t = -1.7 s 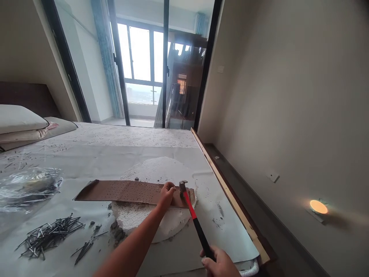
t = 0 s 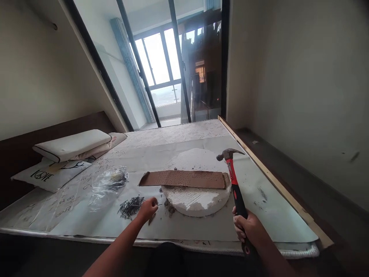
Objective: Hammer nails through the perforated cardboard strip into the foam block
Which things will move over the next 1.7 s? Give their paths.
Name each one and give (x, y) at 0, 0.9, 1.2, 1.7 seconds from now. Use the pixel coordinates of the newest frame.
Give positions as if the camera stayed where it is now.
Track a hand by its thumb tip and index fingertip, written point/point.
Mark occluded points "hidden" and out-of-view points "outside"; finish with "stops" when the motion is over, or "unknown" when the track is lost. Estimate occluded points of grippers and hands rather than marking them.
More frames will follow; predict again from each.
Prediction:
claw hammer with red and black handle: (236, 189) (240, 181) stops
thin steel nail: (157, 205) (205, 171) (207, 171) (210, 171)
left hand: (155, 206)/(156, 206) (201, 175)/(206, 176) (204, 175)/(210, 170) (211, 171)/(211, 172)
right hand: (233, 217)/(232, 213) (241, 212)/(240, 206) stops

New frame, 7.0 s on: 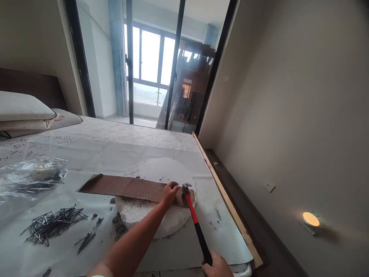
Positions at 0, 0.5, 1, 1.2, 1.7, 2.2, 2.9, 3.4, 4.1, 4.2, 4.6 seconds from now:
claw hammer with red and black handle: (194, 219) (199, 215) (189, 227) (188, 224) (202, 214) (219, 211) (213, 214) (208, 214) (205, 214) (201, 214) (203, 217)
thin steel nail: hidden hidden hidden (80, 246) (120, 214) (188, 190) (188, 191) (186, 193) (186, 194) (185, 193) (186, 196)
left hand: (178, 188)/(180, 188) (167, 224)/(170, 226) (71, 255)/(78, 251) (77, 250)/(80, 253) (119, 216)/(119, 216) (190, 189)/(189, 191) (190, 191)/(190, 193) (188, 192)/(189, 193) (187, 194)/(188, 196) stops
right hand: (206, 265)/(204, 265) (194, 259)/(195, 258) (176, 254)/(179, 262) (178, 247)/(180, 255) (193, 238)/(194, 244) (212, 233)/(213, 239) (210, 239)/(208, 244) (208, 232)/(204, 241) (203, 235)/(200, 245) (202, 237)/(200, 249) (202, 236)/(201, 248)

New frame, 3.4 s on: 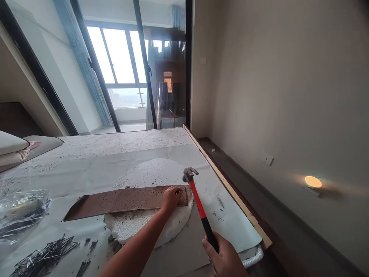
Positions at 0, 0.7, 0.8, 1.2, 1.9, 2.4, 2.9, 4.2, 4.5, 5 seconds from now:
claw hammer with red and black handle: (201, 212) (199, 212) (195, 214) (197, 216) (201, 215) (195, 218) (199, 212) hidden (192, 225) (162, 235)
left hand: (181, 191)/(183, 191) (180, 194)/(183, 195) (180, 194)/(182, 196) (180, 195)/(182, 196) (179, 196)/(182, 197) (179, 196)/(181, 200) (180, 195)/(182, 202) (164, 189)/(167, 189) (128, 276)/outside outside
right hand: (202, 235)/(201, 244) (199, 238)/(200, 248) (198, 241)/(200, 253) (198, 240)/(201, 251) (201, 240)/(202, 249) (198, 241)/(202, 254) (198, 240)/(200, 250) unknown

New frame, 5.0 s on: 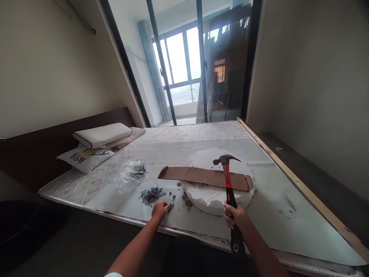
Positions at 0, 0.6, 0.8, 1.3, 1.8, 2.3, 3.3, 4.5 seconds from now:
claw hammer with red and black handle: (229, 192) (244, 185) (245, 185) (243, 182) (240, 179) (236, 180) (225, 182) (228, 174)
thin steel nail: hidden hidden (174, 191) (207, 166) (212, 165) (211, 169) stops
left hand: (168, 206)/(168, 207) (168, 201)/(171, 200) (173, 195)/(175, 192) (208, 166)/(210, 167) (213, 166)/(214, 165) (213, 167)/(213, 171) (213, 171)/(214, 175) (211, 173)/(213, 177)
right hand: (223, 204)/(226, 205) (234, 193)/(238, 195) (236, 192)/(240, 195) (237, 195)/(240, 200) (236, 195)/(238, 200) (233, 196)/(236, 202) (226, 199)/(232, 207) (231, 199)/(235, 201)

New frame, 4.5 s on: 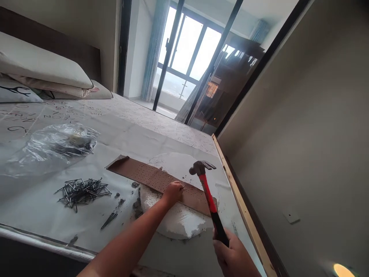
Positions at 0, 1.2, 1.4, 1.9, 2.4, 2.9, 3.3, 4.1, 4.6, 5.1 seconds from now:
claw hammer with red and black handle: (211, 205) (202, 211) (209, 205) (199, 212) (198, 220) (194, 226) (208, 228) (214, 227) (211, 227) (209, 227)
thin steel nail: hidden hidden hidden hidden hidden hidden (113, 216) (187, 184) (188, 186) (187, 188)
left hand: (182, 190)/(182, 196) (182, 189)/(183, 194) (182, 189)/(184, 193) (175, 178)/(179, 176) (108, 218)/(111, 217) (107, 221)/(106, 224) (108, 216)/(108, 219) (190, 185)/(185, 186) (192, 186)/(189, 189) (189, 188)/(187, 192)
right hand: (209, 242)/(211, 245) (212, 248)/(210, 246) (211, 245)/(208, 243) (206, 249)/(204, 246) (200, 257)/(200, 257) (184, 271)/(183, 269) (199, 265)/(197, 262) (210, 269)/(204, 266) unknown

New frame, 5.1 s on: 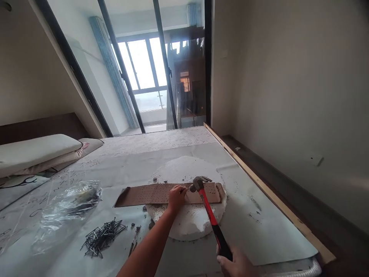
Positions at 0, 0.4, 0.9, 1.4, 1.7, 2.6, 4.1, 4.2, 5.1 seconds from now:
claw hammer with red and black handle: (212, 217) (204, 201) (202, 199) (202, 209) (199, 211) (194, 228) hidden hidden (218, 216)
left hand: (186, 189)/(187, 193) (185, 191)/(187, 194) (185, 193)/(187, 197) (186, 195)/(188, 198) (185, 195)/(188, 199) (125, 257)/(129, 255) (187, 188)/(188, 191) (187, 188)/(188, 191) (189, 191)/(190, 192)
right hand: (219, 255)/(217, 253) (217, 237)/(217, 236) (214, 236)/(216, 237) (217, 240)/(218, 239) (215, 241)/(217, 239) outside unknown

